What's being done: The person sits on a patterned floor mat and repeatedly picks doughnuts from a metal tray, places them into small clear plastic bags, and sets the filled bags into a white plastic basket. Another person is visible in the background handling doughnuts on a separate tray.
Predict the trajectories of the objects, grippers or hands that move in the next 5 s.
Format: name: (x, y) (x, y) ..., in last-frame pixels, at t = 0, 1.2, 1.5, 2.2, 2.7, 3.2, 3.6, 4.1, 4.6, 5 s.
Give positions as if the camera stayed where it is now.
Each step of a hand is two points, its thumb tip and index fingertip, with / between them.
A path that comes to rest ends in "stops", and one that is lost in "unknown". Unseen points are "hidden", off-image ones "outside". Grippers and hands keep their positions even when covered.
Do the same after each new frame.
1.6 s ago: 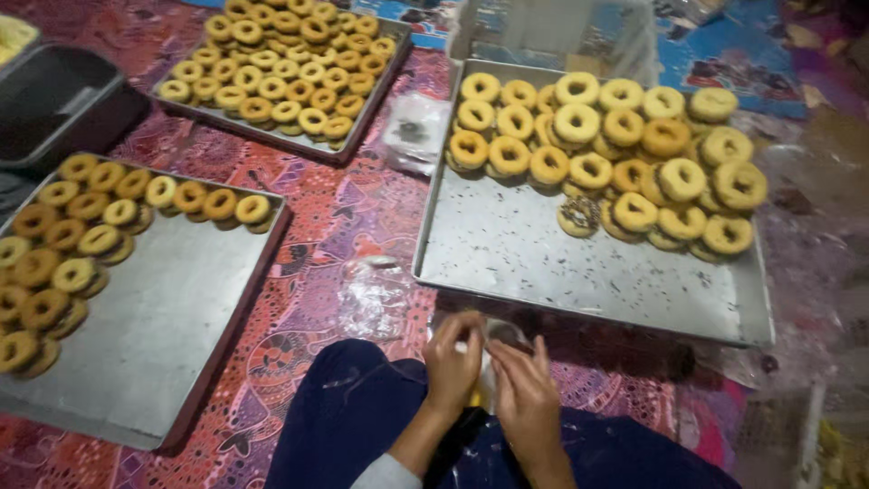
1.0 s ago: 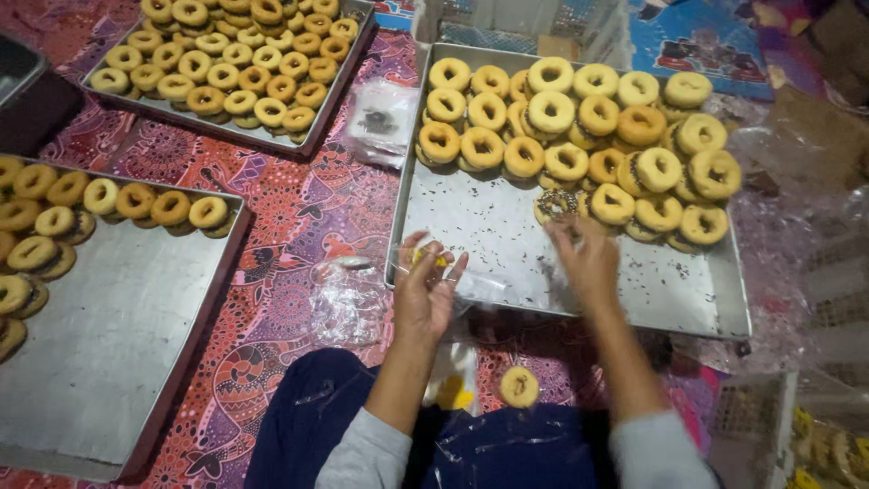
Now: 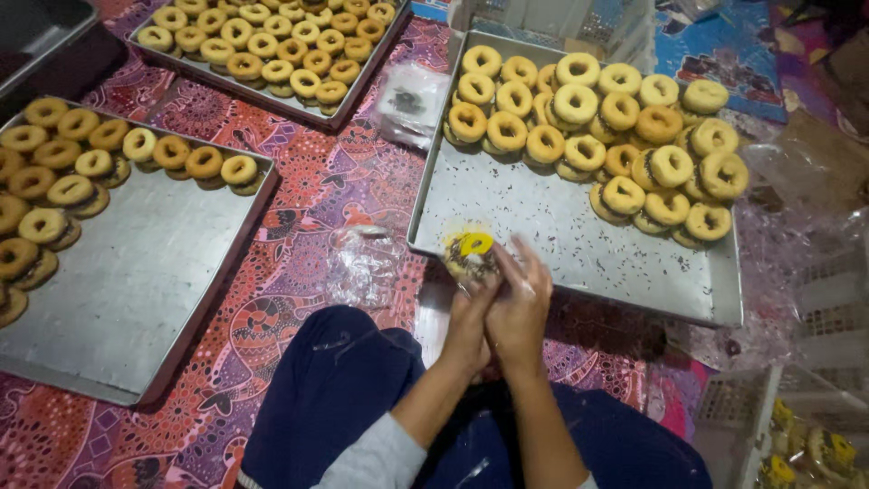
doughnut with chocolate sprinkles: (470, 262) (377, 425) (374, 392) (364, 366) (497, 348) (510, 359) stops
clear plastic bag with yellow label: (472, 258) (384, 410) (374, 372) (366, 361) (497, 348) (510, 359) stops
doughnut with chocolate sprinkles: (669, 166) (669, 166) (669, 166) (669, 166) (669, 166) (669, 166) (669, 166) (669, 166) (664, 160) (487, 283)
clear plastic bag with yellow label: hidden hidden hidden hidden hidden (480, 298) (504, 304) (512, 276) (466, 240) (467, 252)
left hand: (484, 273)/(481, 245) (360, 384)/(368, 376) (351, 391)/(358, 379) (334, 382)/(340, 389) (461, 343)/(456, 328) (488, 328)/(485, 317) (489, 288)/(486, 279) (498, 254)/(485, 233) (430, 213)/(455, 217) (430, 233)/(452, 226)
right hand: (474, 279)/(497, 241) (374, 380)/(365, 352) (390, 415)/(388, 372) (401, 365)/(405, 372) (510, 342)/(516, 334) (498, 318)/(509, 306) (515, 329)/(521, 305) (514, 303)/(514, 288) (639, 164)/(683, 142) (496, 297)/(522, 264)

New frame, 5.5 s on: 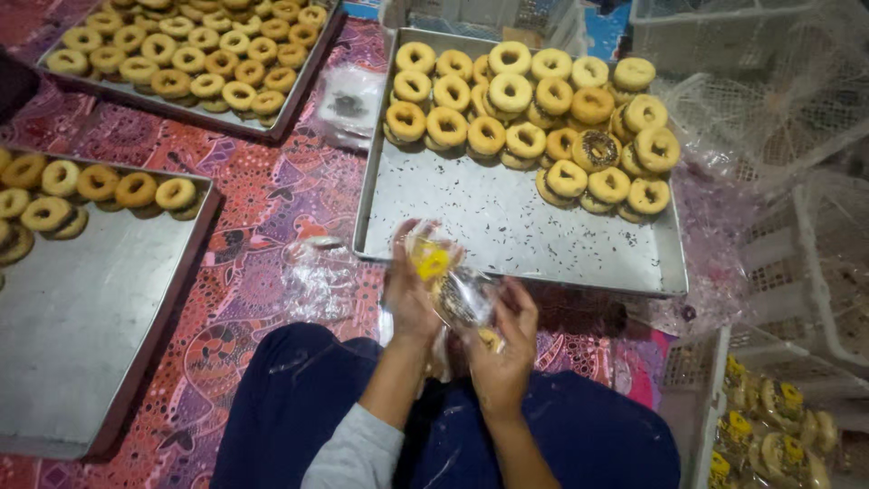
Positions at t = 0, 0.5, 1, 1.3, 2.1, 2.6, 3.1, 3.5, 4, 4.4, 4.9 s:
doughnut with chocolate sprinkles: (484, 344) (484, 344) (484, 344) (484, 344) (484, 344) (484, 344) (515, 376) (555, 418) outside outside hidden
clear plastic bag with yellow label: (484, 344) (484, 344) (484, 344) (484, 344) (484, 344) (484, 344) (515, 376) (555, 418) outside outside hidden
doughnut with chocolate sprinkles: (462, 299) (398, 344) (282, 475) (288, 468) (327, 437) (389, 385) (502, 335) (636, 390) outside outside outside
clear plastic bag with yellow label: (451, 283) (379, 374) (245, 484) (231, 485) (313, 436) (389, 384) (507, 333) (649, 388) outside outside outside
clear plastic bag with yellow label: hidden hidden hidden hidden hidden hidden hidden hidden (421, 342) (428, 336) (480, 333)
left hand: (410, 249)/(425, 226) (435, 390)/(430, 359) (299, 401)/(308, 394) (321, 412)/(324, 401) (324, 411)/(329, 410) (368, 398)/(366, 401) (484, 345)/(472, 332) (548, 422)/(567, 400) (416, 332)/(414, 317) (441, 340)/(436, 335) (457, 305)/(455, 289)
right hand: (461, 317)/(480, 280) (429, 346)/(427, 316) (323, 428)/(325, 418) (337, 391)/(323, 364) (367, 383)/(343, 388) (413, 386)/(419, 371) (506, 331)/(505, 324) (570, 389)/(540, 371) outside (594, 383)/(613, 358) (491, 338)/(500, 316)

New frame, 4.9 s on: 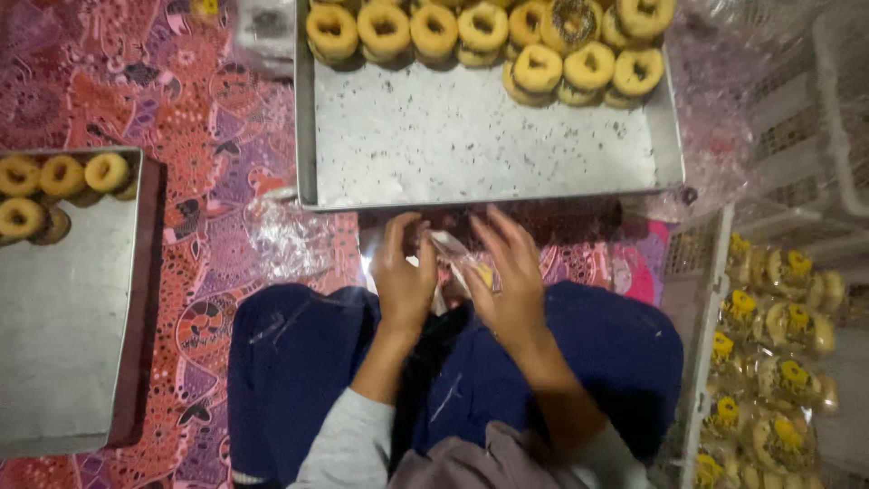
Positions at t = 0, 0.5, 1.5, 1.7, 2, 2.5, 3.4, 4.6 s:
doughnut with chocolate sprinkles: (572, 22) (572, 22) (419, 175) (422, 174) (374, 248) (289, 384) (305, 361) (323, 367)
clear plastic bag with yellow label: (455, 261) (451, 197) (413, 165) (411, 165) (361, 240) (286, 364) (302, 344) (318, 351)
left hand: (426, 233)/(421, 215) (438, 173)/(421, 157) (346, 147)/(357, 120) (391, 164)/(424, 136) (414, 300)/(376, 249) (267, 358)/(285, 351) (269, 355)/(276, 342) (279, 364)/(290, 361)
right hand: (466, 266)/(473, 240) (468, 240)/(463, 220) (409, 198)/(434, 152) (398, 184)/(416, 133) (392, 263)/(388, 205) (294, 376)/(292, 364) (349, 338)/(337, 316) (329, 323)/(328, 327)

